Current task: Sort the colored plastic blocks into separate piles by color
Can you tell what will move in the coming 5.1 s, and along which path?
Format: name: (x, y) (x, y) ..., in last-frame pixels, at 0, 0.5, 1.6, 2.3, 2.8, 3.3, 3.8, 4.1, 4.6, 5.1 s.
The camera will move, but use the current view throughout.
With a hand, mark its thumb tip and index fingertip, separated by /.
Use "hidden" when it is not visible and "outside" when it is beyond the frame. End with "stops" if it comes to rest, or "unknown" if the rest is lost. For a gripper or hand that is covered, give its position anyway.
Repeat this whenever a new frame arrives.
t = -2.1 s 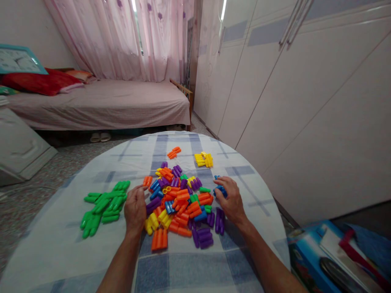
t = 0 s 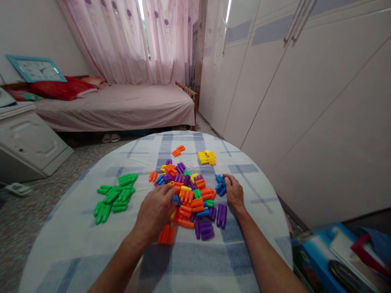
blue plastic block: (175, 199) (174, 193) (221, 197) stops
blue plastic block: (160, 186) (160, 186) (160, 186) (160, 186) (160, 186) (160, 186) (160, 186) (160, 186) (161, 183) (175, 173)
left hand: (172, 200)/(176, 193) (177, 198)/(178, 189) (189, 199)/(192, 194) (160, 184)/(158, 180) (157, 177)/(156, 174) (154, 175)/(158, 175) (151, 174)/(157, 176) stops
right hand: (227, 178)/(222, 176) (227, 177)/(222, 176) (230, 177)/(222, 177) (230, 177)/(223, 176) (228, 177)/(223, 176) (228, 178)/(224, 175) (192, 173)/(189, 171) (165, 189)/(162, 180) (159, 193)/(162, 180) (175, 180)/(176, 166)

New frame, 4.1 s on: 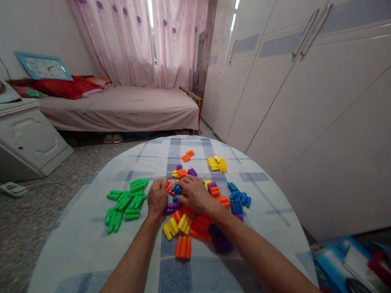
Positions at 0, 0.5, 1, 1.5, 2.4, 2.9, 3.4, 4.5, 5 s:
blue plastic block: (177, 190) (176, 190) (197, 181) (248, 191) (251, 191) hidden hidden hidden hidden
blue plastic block: (222, 225) (222, 225) (222, 225) (222, 225) (229, 220) (244, 191) hidden hidden hidden
left hand: (165, 179)/(169, 180) (165, 180)/(169, 181) (164, 180)/(169, 181) (164, 180)/(169, 181) (165, 180)/(168, 182) (164, 180)/(168, 182) (164, 180)/(168, 183) (182, 196)/(184, 191) (184, 197)/(182, 196)
right hand: (179, 196)/(176, 187) (172, 200)/(175, 187) (194, 188)/(193, 173) (243, 190)/(245, 184) (232, 224)/(227, 212) (247, 190)/(242, 184) (232, 205)/(232, 189) (248, 190)/(246, 183) (251, 190)/(248, 183)

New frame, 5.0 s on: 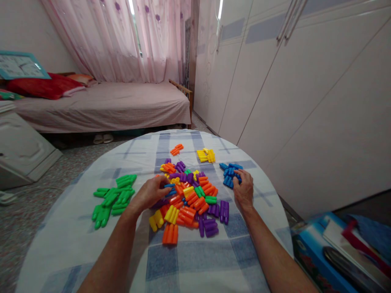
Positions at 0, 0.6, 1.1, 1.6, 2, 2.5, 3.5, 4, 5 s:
blue plastic block: (169, 188) (198, 184) (245, 173) (236, 172) stops
purple plastic block: (159, 200) (159, 200) (159, 200) (163, 200) (163, 196) (156, 174) hidden hidden hidden
left hand: (171, 188)/(170, 188) (195, 187)/(197, 181) (157, 177)/(154, 174) (161, 198)/(161, 194) (161, 201)/(160, 198) (160, 178)/(158, 169) (201, 193)/(203, 187) (204, 195)/(207, 188) (213, 200)/(217, 198)
right hand: (237, 177)/(234, 171) (202, 190)/(198, 179) (247, 175)/(247, 171) (244, 177)/(241, 173) stops

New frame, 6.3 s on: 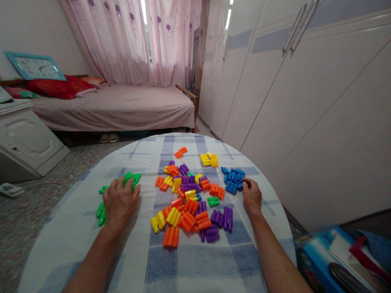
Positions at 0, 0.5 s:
green plastic block: (132, 186) (135, 198)
left hand: (138, 185)/(135, 182) (215, 202)/(214, 202)

